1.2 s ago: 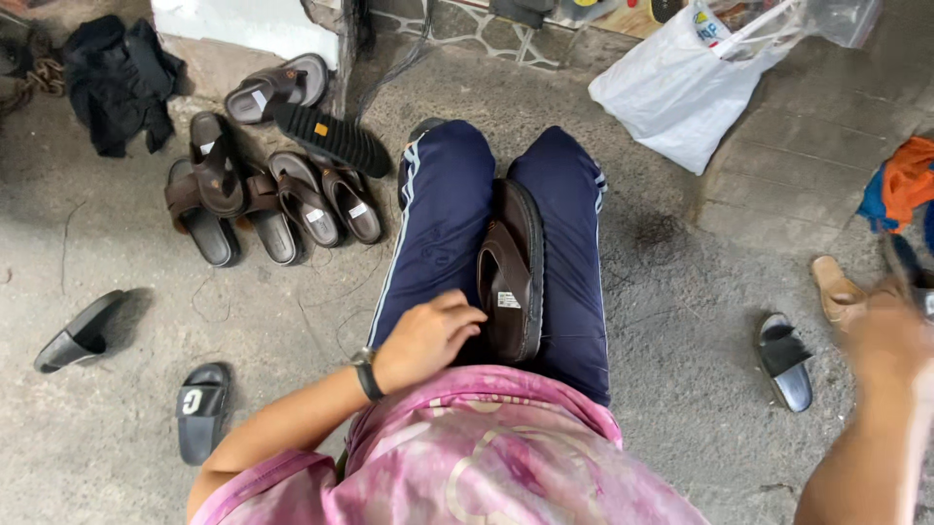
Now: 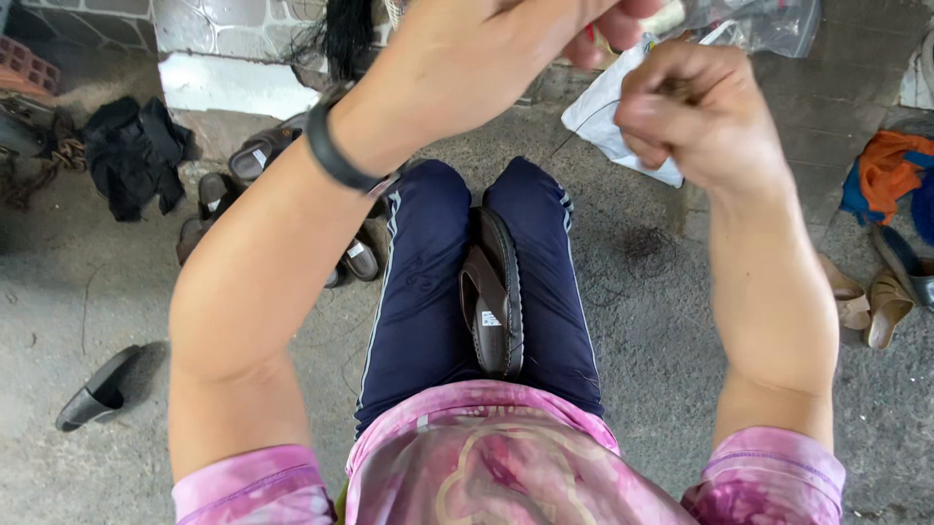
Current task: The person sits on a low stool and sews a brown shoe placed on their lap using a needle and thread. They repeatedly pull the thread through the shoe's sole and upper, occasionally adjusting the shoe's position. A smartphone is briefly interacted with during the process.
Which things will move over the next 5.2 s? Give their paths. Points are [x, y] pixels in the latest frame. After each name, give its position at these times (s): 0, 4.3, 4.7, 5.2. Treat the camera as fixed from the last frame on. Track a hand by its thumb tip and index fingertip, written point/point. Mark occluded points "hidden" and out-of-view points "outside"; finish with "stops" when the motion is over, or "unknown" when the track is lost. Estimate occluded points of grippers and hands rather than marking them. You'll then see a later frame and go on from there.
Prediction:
sewing awl needle: [674, 92] hidden [525, 361] [524, 352]
thin dark sewing thread: hidden hidden [432, 359] [398, 354]
left hand: outside/[648, 23] [96, 224]/[140, 216] [269, 365]/[268, 343] [516, 376]/[512, 333]
right hand: [625, 103]/[646, 111] [761, 271]/[831, 235] [545, 369]/[526, 361] [558, 359]/[530, 350]

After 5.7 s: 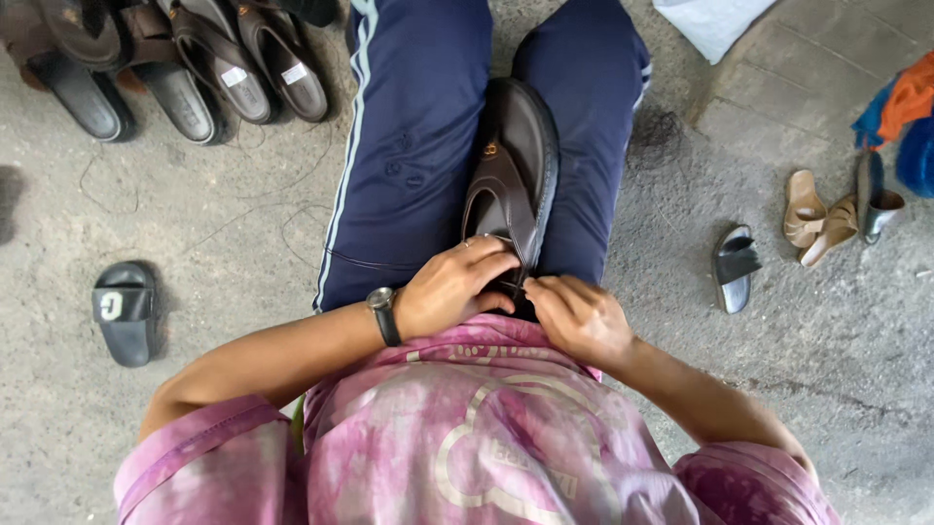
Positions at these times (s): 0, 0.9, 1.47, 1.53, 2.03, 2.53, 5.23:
brown leather thong sandal: [511, 190] [508, 190] [512, 196] [515, 194] [513, 209] stops
sewing awl needle: [522, 289] hidden hidden hidden [567, 319] hidden [536, 279]
thin dark sewing thread: [372, 264] [374, 269] hidden hidden hidden hidden [487, 271]
left hand: [519, 317]/[515, 273] [529, 314]/[526, 283] [479, 314]/[516, 231] [485, 317]/[520, 233] [501, 345]/[533, 276] [457, 259]/[433, 257] [454, 278]/[450, 270]
right hand: [538, 307]/[525, 294] [572, 320]/[536, 290] [528, 318]/[548, 305] [528, 321]/[556, 305] [531, 328]/[545, 336] [881, 217]/[871, 224] [548, 297]/[546, 287]

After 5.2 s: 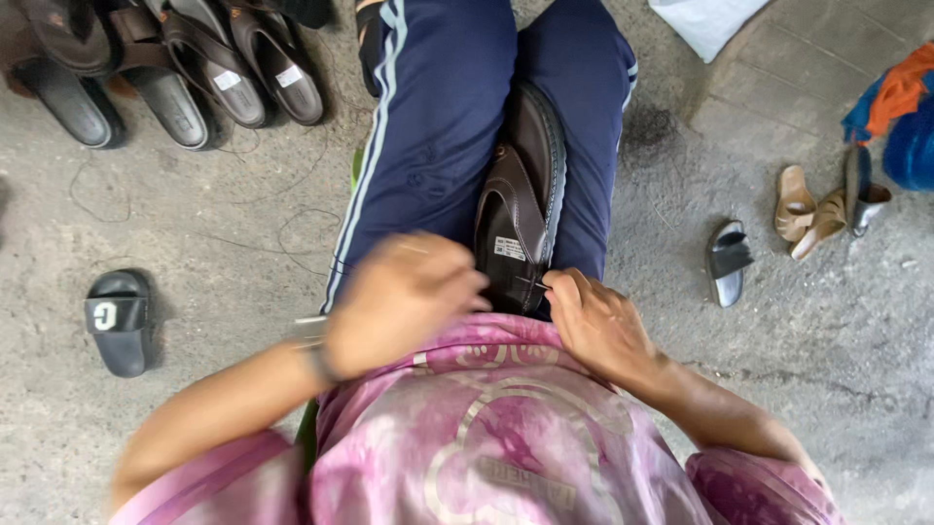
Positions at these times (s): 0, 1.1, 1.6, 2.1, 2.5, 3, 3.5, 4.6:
brown leather thong sandal: [521, 200] [530, 188] [545, 181] [549, 204] [549, 204] [549, 204] [535, 200] [531, 184]
sewing awl needle: [540, 284] [576, 310] [519, 296] [542, 300] [560, 304] [587, 283] [545, 285] hidden
thin dark sewing thread: [493, 280] [563, 299] [518, 295] [532, 294] [543, 294] [470, 258] [404, 226] [406, 224]
left hand: [460, 288]/[456, 280] [541, 315]/[546, 284] [531, 316]/[542, 274] [341, 161]/[326, 155] [532, 297]/[523, 320] [438, 258]/[433, 258] [518, 309]/[515, 263] [544, 303]/[541, 284]
right hand: [553, 302]/[550, 293] [626, 345]/[587, 309] [516, 317]/[536, 319] outside [561, 291]/[544, 274] [580, 302]/[581, 269] [583, 311]/[552, 289] [648, 332]/[599, 293]

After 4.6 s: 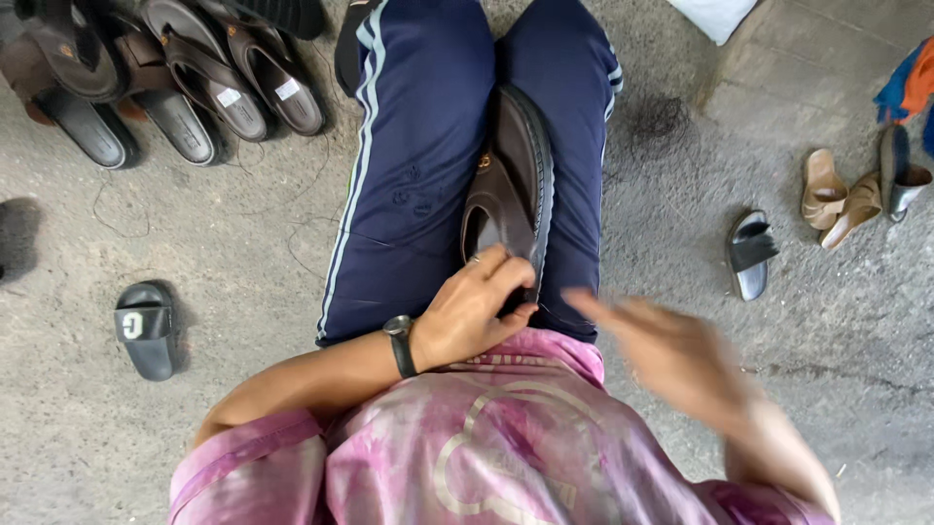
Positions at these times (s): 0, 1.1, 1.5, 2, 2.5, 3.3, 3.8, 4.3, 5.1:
sewing awl needle: hidden hidden hidden [528, 285] [530, 283] [556, 325] [557, 325] [535, 288] [544, 289]
thin dark sewing thread: [382, 244] [639, 306] [564, 290] [377, 229] [377, 229] hidden hidden hidden hidden
left hand: [532, 312]/[527, 295] [414, 264]/[413, 257] [481, 312]/[480, 260] [482, 285]/[513, 243] [482, 283]/[515, 245] [505, 307]/[513, 346] [464, 289]/[488, 294] [511, 319]/[506, 271] [393, 289]/[430, 266]
right hand: [641, 341]/[588, 301] [694, 299]/[699, 286] [586, 299]/[584, 266] [537, 310]/[531, 278] [537, 304]/[533, 274] [563, 290]/[529, 271] [557, 353]/[554, 303] [577, 301]/[539, 285] [548, 307]/[545, 292]

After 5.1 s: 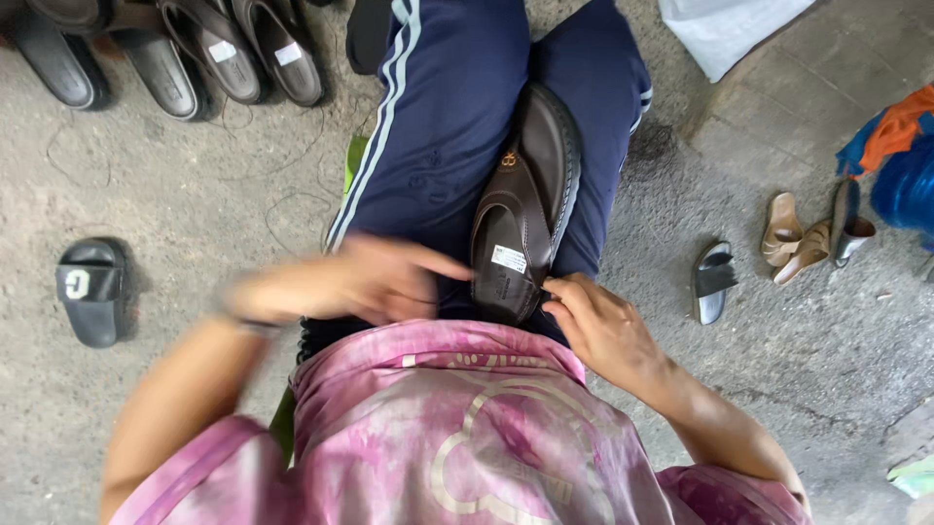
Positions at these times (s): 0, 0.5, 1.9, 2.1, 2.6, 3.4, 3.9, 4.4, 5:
sewing awl needle: [543, 292] [538, 284] [587, 315] [579, 304] [579, 305] [579, 305] [569, 295] [557, 290] [543, 285]
thin dark sewing thread: hidden [374, 265] [386, 264] [379, 266] hidden hidden hidden hidden [396, 214]
left hand: [403, 275]/[440, 256] [511, 301]/[493, 303] [527, 320]/[541, 268] [517, 319]/[538, 267] [515, 305]/[510, 273] [497, 301]/[478, 305] [437, 158]/[429, 189] [370, 200]/[365, 177] [531, 313]/[529, 271]
right hand: [545, 311]/[543, 295] [553, 311]/[553, 304] [555, 338]/[555, 311] [550, 316]/[544, 311] [586, 298]/[582, 299] [558, 324]/[560, 279] [561, 283]/[548, 255] [618, 312]/[622, 290] [583, 314]/[552, 287]

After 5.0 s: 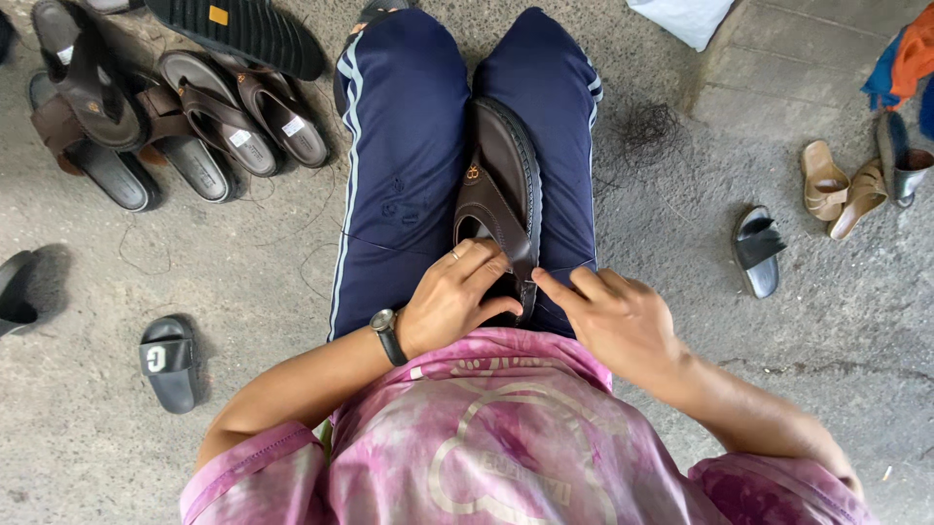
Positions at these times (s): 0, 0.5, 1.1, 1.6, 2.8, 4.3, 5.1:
sewing awl needle: [531, 283] [525, 280] [573, 276] [605, 297] hidden hidden [587, 277]
thin dark sewing thread: [382, 245] [462, 260] [551, 277] hidden [568, 271] hidden [552, 282]
left hand: [524, 312]/[512, 272] [499, 325]/[483, 327] [486, 312]/[510, 277] [460, 297]/[491, 272] [456, 281]/[447, 257] [510, 303]/[507, 263] [498, 298]/[504, 272]
right hand: [576, 303]/[540, 283] [541, 298]/[544, 294] [637, 322]/[585, 292] [572, 308]/[569, 298] [580, 288]/[569, 253] [546, 296]/[538, 288] [596, 286]/[593, 289]

